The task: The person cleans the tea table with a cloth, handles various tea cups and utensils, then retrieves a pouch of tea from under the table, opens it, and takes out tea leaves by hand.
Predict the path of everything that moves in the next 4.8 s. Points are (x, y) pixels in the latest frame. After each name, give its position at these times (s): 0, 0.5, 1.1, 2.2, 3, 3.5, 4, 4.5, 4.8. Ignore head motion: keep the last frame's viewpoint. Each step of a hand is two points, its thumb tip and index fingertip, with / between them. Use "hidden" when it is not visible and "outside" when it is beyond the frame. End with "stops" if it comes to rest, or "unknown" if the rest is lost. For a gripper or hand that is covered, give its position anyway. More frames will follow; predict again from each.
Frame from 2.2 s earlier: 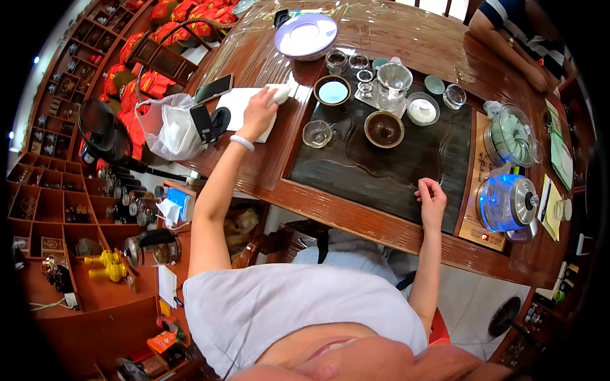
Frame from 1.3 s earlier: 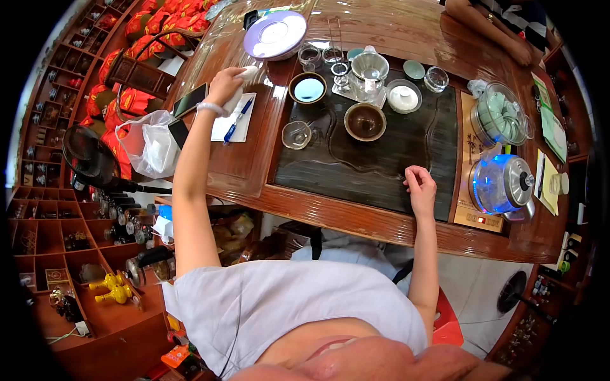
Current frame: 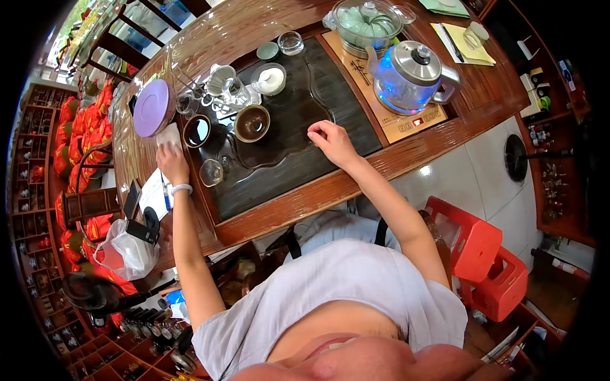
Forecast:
left hand: (175, 146)/(167, 142) (186, 151)/(172, 144) (182, 153)/(172, 147) (184, 160)/(168, 154) (184, 160)/(176, 156) unknown
right hand: (310, 135)/(312, 134) (314, 138)/(315, 136) (315, 143)/(307, 141) (306, 141)/(302, 134) (539, 296)/(507, 287) (547, 294)/(512, 296) (574, 272)/(558, 273) (548, 333)/(550, 323) (529, 330)/(515, 337)

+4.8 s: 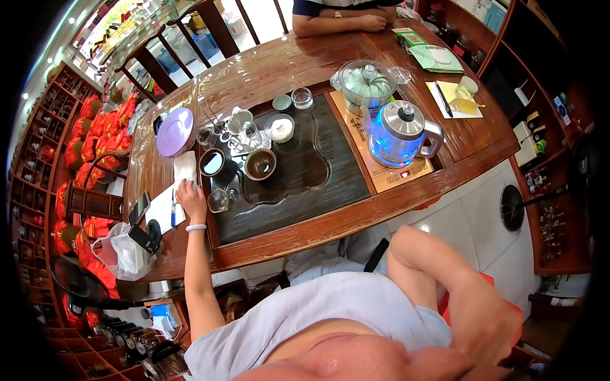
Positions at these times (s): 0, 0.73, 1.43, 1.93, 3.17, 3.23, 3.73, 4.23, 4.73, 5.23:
glass electric kettle: (398, 133) (398, 133) (398, 133) (398, 133) (398, 133) (393, 132) (348, 137) (342, 152) (328, 130) (330, 131)
left hand: (197, 188)/(192, 182) (199, 187)/(195, 182) (195, 188)/(193, 184) (195, 188)/(192, 184) (203, 155)/(197, 149) (212, 142)/(203, 136) (193, 129)/(187, 126) (250, 163)/(250, 155) (260, 153)/(256, 151) (262, 157)/(261, 158)
right hand: (505, 341)/(489, 348) (428, 162)/(430, 163) (429, 162)/(432, 164) (428, 163)/(429, 160) (422, 135)/(424, 137) (420, 135)/(422, 137) (372, 134)/(377, 126) (347, 125)/(354, 116) (337, 123)/(352, 118) (337, 126)/(356, 121)

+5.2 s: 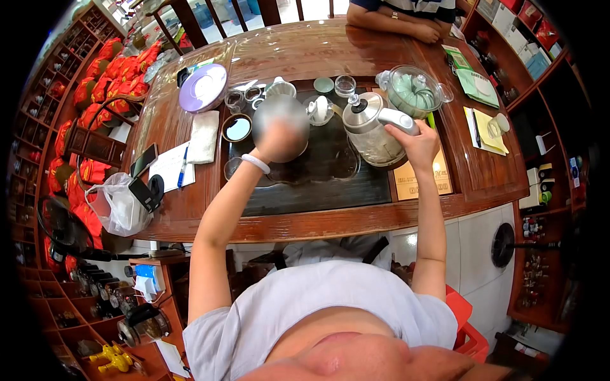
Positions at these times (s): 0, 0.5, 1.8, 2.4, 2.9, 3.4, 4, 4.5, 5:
glass electric kettle: (375, 130) (370, 127) (378, 118) stops
metal tea tongs: hidden hidden (293, 193) (215, 163) (226, 160) (219, 156) (260, 146) (302, 127) hidden
white porcelain lid: (319, 110) (318, 109) (319, 163) (253, 184) (255, 185) (249, 194) stops
left hand: (296, 135)/(294, 136) (289, 133)/(295, 135) (281, 208)/(291, 206) (228, 184)/(217, 178) (234, 175)/(225, 166) (225, 167)/(221, 169) (263, 165)/(254, 165) (295, 137)/(290, 135) (312, 132)/(310, 132)
right hand: (388, 128)/(405, 128) (384, 125)/(401, 123) (312, 181)/(316, 147) (254, 200)/(249, 170) (256, 201)/(250, 168) (250, 196)/(252, 173) (319, 153)/(322, 148) (345, 148)/(345, 147) (348, 147)/(347, 146)

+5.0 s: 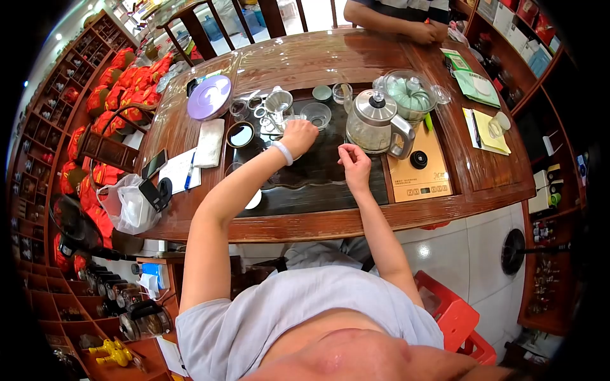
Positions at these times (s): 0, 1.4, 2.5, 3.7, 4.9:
metal tea tongs: hidden (293, 117) (316, 129) (206, 181) (213, 165)
clear glass gaiwan bowl: (315, 115) (311, 100) (325, 117) stops
small glass pitcher: (283, 112) (283, 112) (283, 112) (282, 114) (295, 120)
left hand: (308, 136)/(307, 137) (287, 126)/(285, 124) (312, 136)/(308, 136) (203, 196)/(199, 189) (211, 180)/(209, 172)
right hand: (341, 149)/(340, 148) (358, 145)/(357, 142) (353, 145)/(352, 144) (277, 132)/(292, 101) (292, 134)/(306, 109)

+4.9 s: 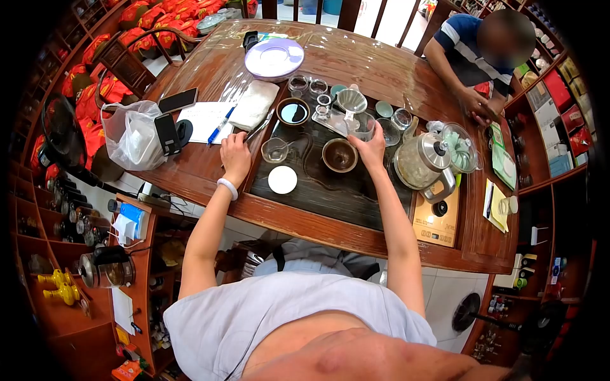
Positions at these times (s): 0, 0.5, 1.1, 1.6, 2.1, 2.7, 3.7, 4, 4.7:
small glass pitcher: (360, 127) (364, 140) (350, 154) (388, 172) (392, 178) (388, 179) (348, 113) stops
left hand: (244, 145)/(245, 136) (244, 140)/(246, 133) (269, 141)/(266, 129) (342, 177)/(342, 134) (334, 158)/(353, 139) (329, 168)/(349, 136) (335, 178)/(342, 141) (345, 181)/(353, 144) (309, 272)/(306, 257)
right hand: (351, 137)/(373, 121) (358, 154)/(378, 128) (356, 166)/(356, 140) (379, 178)/(400, 164) (381, 186)/(405, 175) (379, 187)/(403, 177) (340, 124)/(368, 112) (372, 173)/(385, 157) (347, 268)/(365, 257)

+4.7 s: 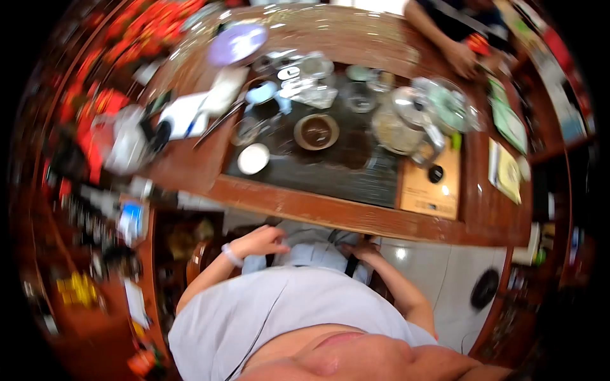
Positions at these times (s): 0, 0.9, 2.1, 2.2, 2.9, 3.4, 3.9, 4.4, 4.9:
left hand: (286, 253)/(286, 237) (185, 238)/(183, 234) (186, 252)/(190, 254) (188, 256)/(191, 258) (189, 258)/(187, 259) (177, 246)/(180, 248) (178, 230)/(178, 231) (178, 238)/(182, 238) (175, 243)/(180, 238)

